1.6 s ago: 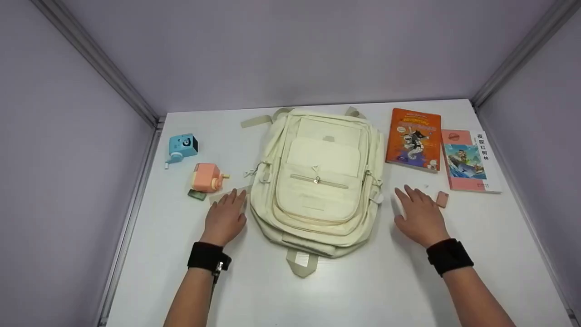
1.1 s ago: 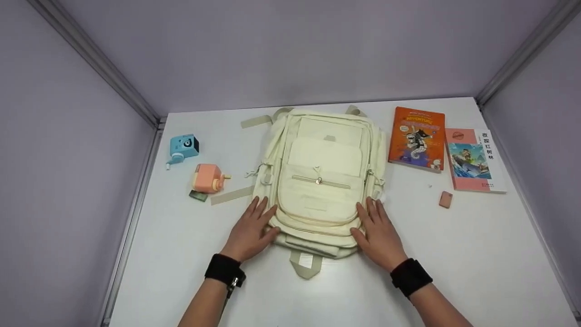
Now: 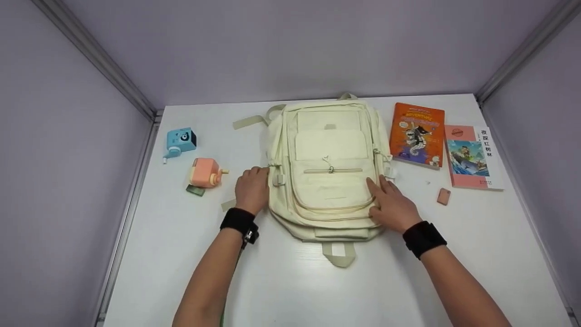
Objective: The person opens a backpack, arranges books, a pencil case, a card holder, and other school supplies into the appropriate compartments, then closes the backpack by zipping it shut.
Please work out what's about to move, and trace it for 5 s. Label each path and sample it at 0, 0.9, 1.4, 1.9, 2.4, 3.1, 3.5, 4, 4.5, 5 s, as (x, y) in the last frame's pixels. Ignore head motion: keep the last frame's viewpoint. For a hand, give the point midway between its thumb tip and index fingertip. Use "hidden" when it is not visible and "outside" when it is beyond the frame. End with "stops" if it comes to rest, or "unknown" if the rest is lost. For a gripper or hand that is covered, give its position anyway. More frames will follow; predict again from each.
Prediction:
left hand: (269, 174) (266, 173) (266, 176) (265, 179) (262, 183) (261, 191) (262, 195) (262, 202) (263, 204) (264, 212)
right hand: (372, 191) (292, 212) (288, 208) stops

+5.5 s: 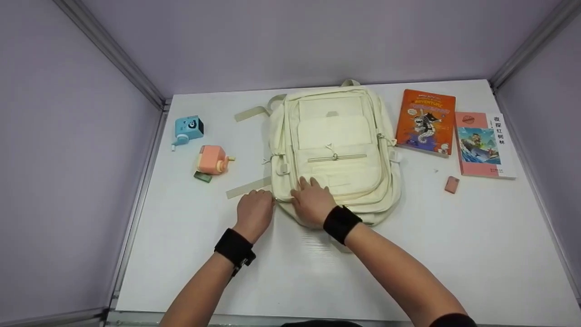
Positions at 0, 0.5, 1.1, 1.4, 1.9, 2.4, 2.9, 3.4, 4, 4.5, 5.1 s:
left hand: (273, 202) (276, 205) (279, 203) (278, 204) (278, 203) (283, 207) (293, 209) (300, 209) stops
right hand: (293, 193) (293, 194) (324, 207) (325, 203) (328, 198) (327, 198) (327, 198) (327, 199) (327, 204) (351, 201) (355, 196)

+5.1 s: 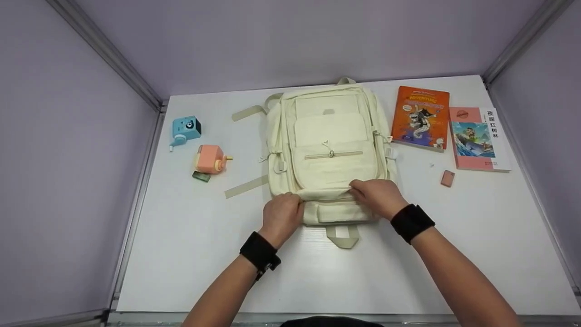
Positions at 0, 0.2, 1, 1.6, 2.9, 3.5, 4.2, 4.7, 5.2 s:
left hand: (302, 204) (304, 205) (304, 205) (315, 206) (325, 205) (330, 207) (347, 206) (351, 205) (356, 207)
right hand: (353, 192) (352, 192) (332, 199) (332, 196) (359, 195) (357, 193) (352, 194) (354, 193) (356, 208)

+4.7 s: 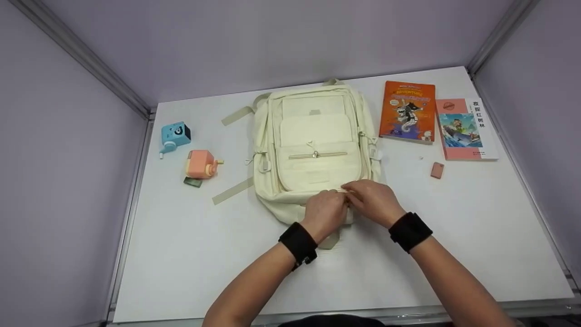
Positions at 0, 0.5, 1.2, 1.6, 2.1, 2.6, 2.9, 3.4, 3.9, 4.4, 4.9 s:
left hand: (342, 202) (347, 204) (337, 193) (334, 191) (336, 192) (341, 195) (359, 197) (360, 196) (353, 193) stops
right hand: (345, 190) (347, 205) (352, 204) (355, 203) (362, 202) (371, 200) (370, 201) (370, 200) (376, 195) (382, 185) (385, 174)

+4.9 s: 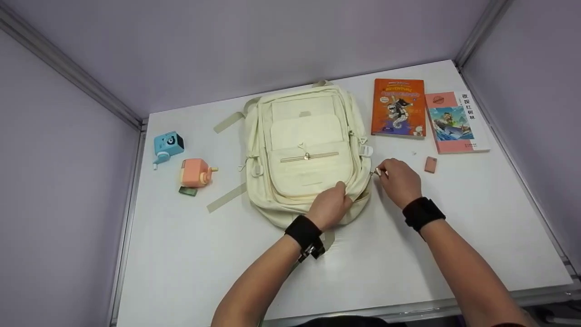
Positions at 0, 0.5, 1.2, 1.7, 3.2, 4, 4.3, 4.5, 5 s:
left hand: (345, 195) (345, 196) (345, 197) (346, 195) (349, 199) (292, 202) (292, 198) (289, 194) (292, 175)
right hand: (378, 171) (378, 163) (377, 153) (375, 144) (354, 187) (346, 202) (347, 193) (349, 186) (358, 160)

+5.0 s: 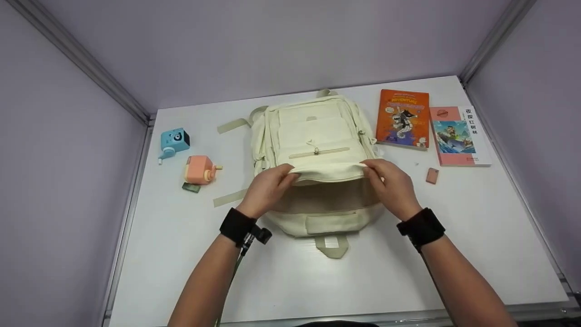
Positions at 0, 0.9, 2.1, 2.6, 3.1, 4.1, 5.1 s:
orange book: (403, 119) (403, 119) (397, 121) (396, 126) (400, 119) (412, 164) (343, 172)
left hand: (297, 177) (300, 166) (299, 175) (300, 176) (300, 174) (295, 157) (302, 158)
right hand: (362, 166) (414, 135) (413, 140) (408, 146) (419, 131) (440, 172) (365, 168)

